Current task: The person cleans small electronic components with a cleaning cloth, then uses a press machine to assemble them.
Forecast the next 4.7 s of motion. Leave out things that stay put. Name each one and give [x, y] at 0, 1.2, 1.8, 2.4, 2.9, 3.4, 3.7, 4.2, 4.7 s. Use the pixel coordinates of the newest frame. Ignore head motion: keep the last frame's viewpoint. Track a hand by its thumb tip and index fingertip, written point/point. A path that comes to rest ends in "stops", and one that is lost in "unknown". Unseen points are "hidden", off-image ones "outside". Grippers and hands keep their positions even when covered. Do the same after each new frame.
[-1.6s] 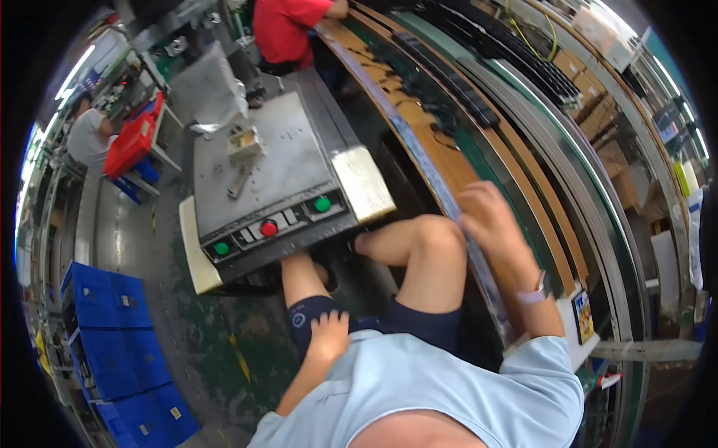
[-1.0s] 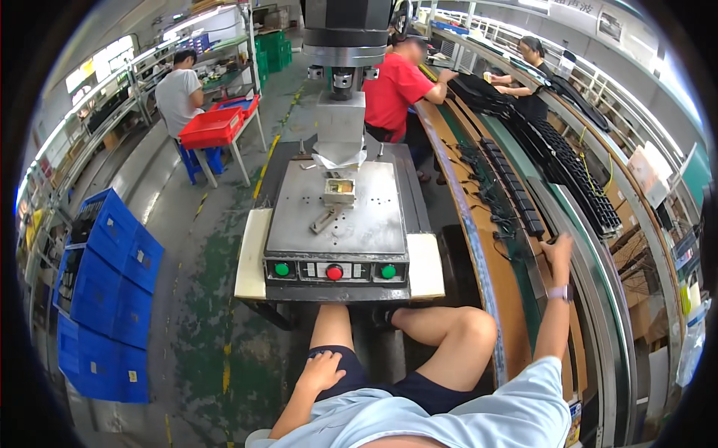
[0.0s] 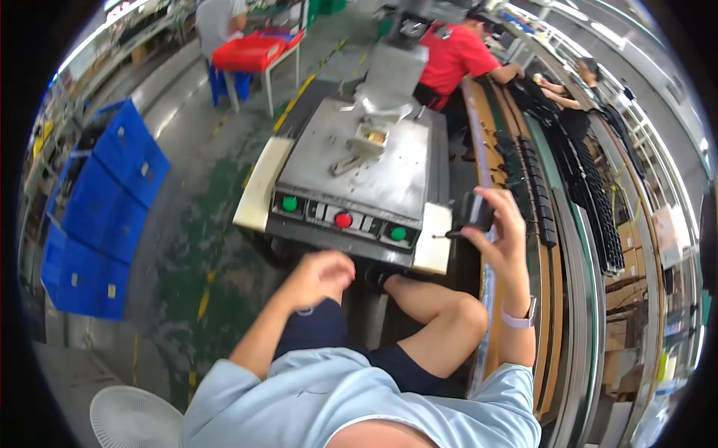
black power adapter with cord: [477, 212] [369, 137] [369, 137] [369, 137] [369, 137] [369, 137] [369, 137] [369, 137] hidden
black power adapter with cord: [549, 239] [549, 239] [549, 239] [550, 229] [589, 234] [434, 282] [381, 286] [385, 301] [394, 314]
left hand: [345, 280]/[350, 275] [304, 230]/[302, 229] [297, 286]/[291, 297] [331, 288]/[325, 293] [335, 282]/[333, 285] [442, 293]/[450, 253] [407, 307]/[412, 256] [404, 327]/[413, 273] [404, 337]/[417, 288]
right hand: [465, 234]/[473, 193] [403, 236]/[387, 183] [536, 242]/[548, 241] [533, 225]/[545, 231] [565, 234]/[585, 223] [420, 298]/[443, 255] [396, 305]/[416, 257] [397, 323]/[423, 278] [398, 331]/[429, 294]

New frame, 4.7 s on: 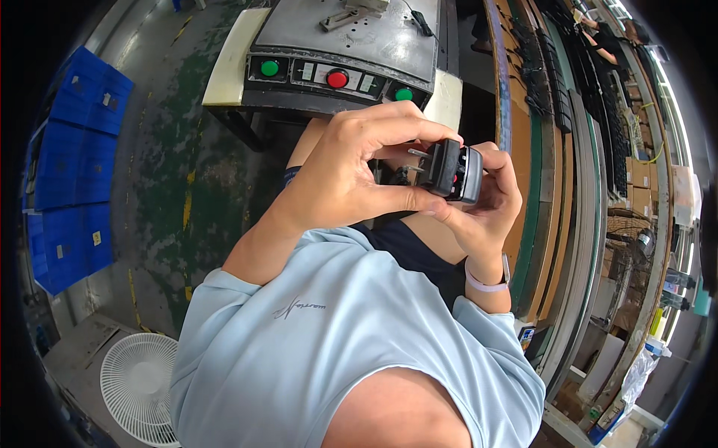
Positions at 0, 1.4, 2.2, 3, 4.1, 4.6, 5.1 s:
black power adapter with cord: [454, 171] [408, 158] [398, 181] [403, 190] [409, 224] [415, 233] [413, 248]
left hand: [430, 214]/[453, 147] [403, 177]/[416, 135] [402, 210]/[413, 168] [414, 233]/[418, 178] [422, 275]/[431, 208] [420, 278]/[426, 214] [424, 286]/[432, 228]
right hand: [421, 205]/[464, 160] [412, 181]/[435, 144] [403, 215]/[423, 174] [432, 219]/[440, 201] [446, 249]/[449, 239] [451, 251]/[452, 241] [446, 268]/[453, 254]

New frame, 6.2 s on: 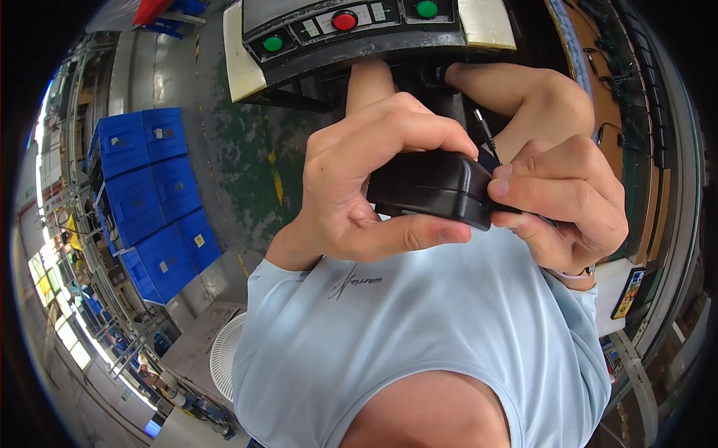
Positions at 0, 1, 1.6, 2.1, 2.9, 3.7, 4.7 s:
black power adapter with cord: [431, 188] [424, 213] [442, 171] [432, 152] [425, 144] [424, 162] [432, 178]
left hand: [463, 242]/[461, 144] [475, 243]/[469, 181] [468, 204]/[473, 139] [445, 179]/[445, 127] [454, 182]/[440, 107] [461, 204]/[458, 129] [456, 207]/[459, 167]
right hand: [488, 214]/[495, 189] [457, 242]/[471, 185] [464, 199]/[481, 147] [460, 178]/[469, 139] [455, 166]/[464, 128] [467, 173]/[468, 147] [470, 152]/[461, 144]

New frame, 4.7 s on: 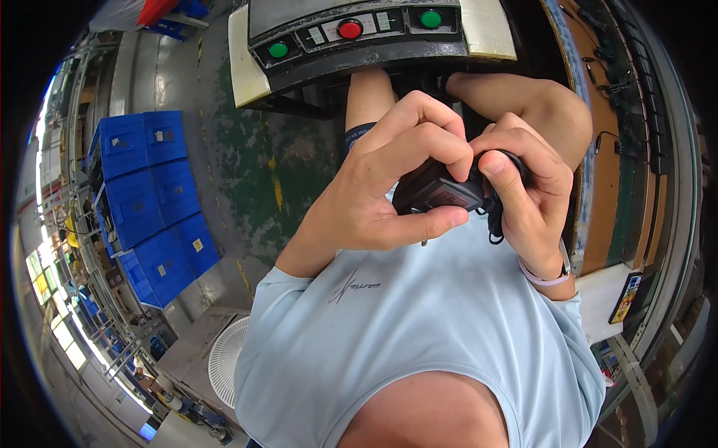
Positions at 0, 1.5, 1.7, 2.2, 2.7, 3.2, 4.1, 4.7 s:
black power adapter with cord: [438, 188] [440, 144] [446, 146] [446, 150] [446, 168] [449, 175] [446, 161] [449, 142]
left hand: [460, 217]/[464, 179] [440, 173]/[459, 123] [437, 174]/[461, 119] [467, 180]/[461, 121] [475, 201]/[467, 135] [473, 216]/[469, 140] [451, 191]/[461, 136] [428, 151]/[442, 107]
right hand: [474, 163]/[466, 156] [457, 168]/[456, 147] [466, 161]/[464, 141] [463, 180]/[471, 143] [449, 194]/[472, 145] [451, 195]/[474, 153] [455, 185]/[468, 143] [457, 169]/[481, 114]

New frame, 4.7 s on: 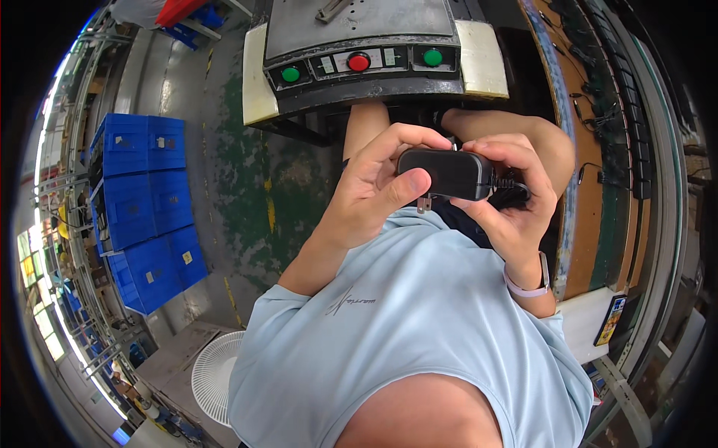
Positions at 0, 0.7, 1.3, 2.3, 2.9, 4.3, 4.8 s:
black power adapter with cord: hidden hidden outside outside outside [285, 40] [289, 86]
black power adapter with cord: [444, 175] [422, 154] [386, 101] [354, 101] [358, 58] outside outside
left hand: [426, 182]/[440, 143] [430, 164]/[429, 135] [407, 112]/[411, 98] [387, 109]/[390, 81] [385, 68]/[379, 57] [271, 47]/[293, 10] [312, 84]/[296, 75]
right hand: [450, 199]/[474, 151] [439, 175]/[448, 137] [434, 131]/[428, 102] [445, 118]/[424, 90] [430, 82]/[412, 59] outside [443, 62]/[405, 9]

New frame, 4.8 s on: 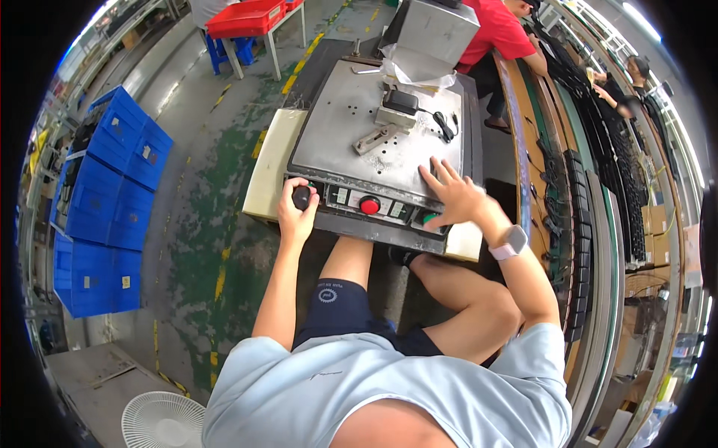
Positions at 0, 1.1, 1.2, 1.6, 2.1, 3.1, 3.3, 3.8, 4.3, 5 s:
black power adapter with cord: [301, 197] [607, 350] [601, 357] hidden hidden hidden hidden hidden hidden hidden
black power adapter with cord: [402, 102] [402, 102] [402, 102] [396, 100] [387, 83] [409, 276] [403, 262] [318, 221] [295, 206] [298, 188]
black power adapter with cord: [572, 334] [572, 334] [572, 334] [574, 326] [586, 335] [621, 298] [613, 282] [455, 120] [392, 101] [398, 100]
left hand: [318, 200]/[309, 186] [350, 206]/[353, 197] [348, 164]/[349, 153] [385, 105]/[385, 75] [385, 93]/[382, 68] [374, 247]/[409, 212] [370, 237]/[405, 208] [319, 218]/[317, 191] [308, 211]/[296, 193] [295, 178]/[286, 164]
right hand: [435, 218]/[424, 160] [613, 331]/[620, 337] [606, 346]/[610, 357] [570, 305]/[582, 304] [573, 329]/[587, 327] [614, 281]/[641, 257] [603, 267]/[628, 240] [453, 132]/[459, 109] [400, 134]/[393, 95] [414, 210]/[419, 161]

